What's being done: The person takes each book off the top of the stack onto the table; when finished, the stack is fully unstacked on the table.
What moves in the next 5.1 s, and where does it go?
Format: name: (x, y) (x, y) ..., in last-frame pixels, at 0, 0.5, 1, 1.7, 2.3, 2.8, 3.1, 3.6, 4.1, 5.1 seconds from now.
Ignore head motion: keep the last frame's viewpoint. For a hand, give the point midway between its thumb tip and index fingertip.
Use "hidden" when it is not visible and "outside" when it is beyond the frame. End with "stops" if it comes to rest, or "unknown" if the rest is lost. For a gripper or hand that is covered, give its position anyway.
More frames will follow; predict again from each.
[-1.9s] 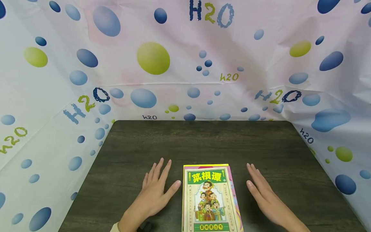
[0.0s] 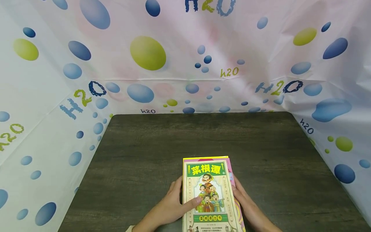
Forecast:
cream and green book with cartoon sages: (208, 196) (198, 193) (197, 192) (189, 185) (163, 158) (143, 140) (134, 132) (126, 125) (122, 127) (122, 131)
left hand: (194, 185) (186, 186) (181, 196) (171, 185) (145, 162) (127, 144) (119, 135) (112, 128) (108, 130) (100, 136)

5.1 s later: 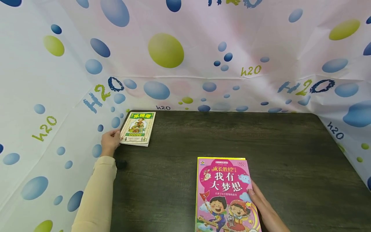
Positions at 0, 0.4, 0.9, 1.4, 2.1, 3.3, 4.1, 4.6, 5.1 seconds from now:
pink book with two cartoon children: (224, 196) (224, 196) (224, 196) (224, 196) (224, 196) (230, 200) (223, 199) (216, 199) (206, 196)
left hand: (117, 131) (115, 132) (127, 128) (150, 133) (178, 157) (202, 189) (201, 193) (194, 202) (184, 194)

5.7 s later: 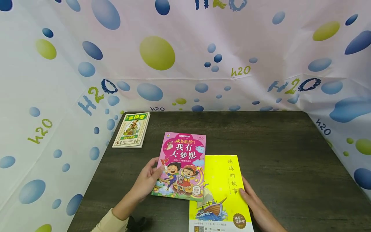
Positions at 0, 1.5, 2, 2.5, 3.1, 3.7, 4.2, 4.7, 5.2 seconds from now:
pink book with two cartoon children: (181, 163) (168, 135) (167, 133) stops
left hand: (163, 163) (153, 134) (157, 138) (159, 138) (157, 139) (167, 144) (181, 162) (190, 180) (198, 191)

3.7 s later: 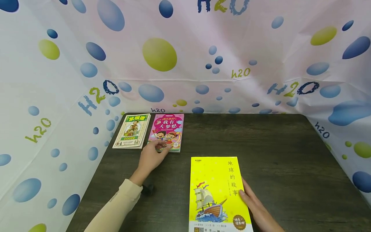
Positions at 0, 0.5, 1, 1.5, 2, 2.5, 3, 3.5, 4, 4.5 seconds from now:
yellow book with a sailing ship: (218, 193) (218, 193) (218, 193) (217, 193) (217, 193) (209, 194) (204, 193) (203, 179) (206, 152) (205, 135)
left hand: (168, 145) (181, 162) (190, 180) (198, 192) (199, 197) (190, 198) (182, 194) (185, 177) (190, 152) (190, 137)

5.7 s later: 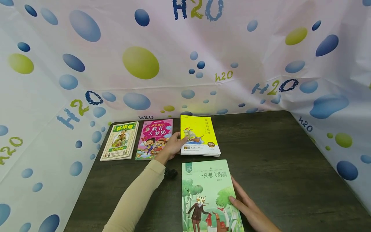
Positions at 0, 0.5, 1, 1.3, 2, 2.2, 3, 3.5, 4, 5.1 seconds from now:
left hand: (185, 134) (185, 135) (183, 137) (180, 138) (179, 139) (180, 141) (178, 162) (177, 180) (183, 192) (183, 195)
right hand: (228, 184) (229, 184) (229, 184) (229, 184) (229, 184) (229, 184) (228, 184) (229, 185) (229, 187) (234, 192)

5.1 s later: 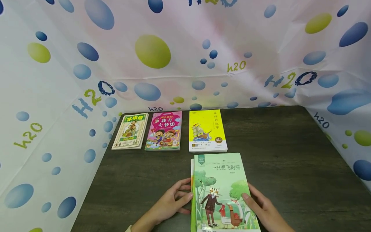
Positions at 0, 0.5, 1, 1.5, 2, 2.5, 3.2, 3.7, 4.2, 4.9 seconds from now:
pale green book with a cat and birds: (224, 190) (233, 189) (239, 187) (254, 160) (258, 143) (255, 133) (252, 129) stops
right hand: (243, 186) (253, 189) (261, 184) (276, 160) (281, 144) (277, 134) (270, 128) (269, 129) (269, 133) (271, 130)

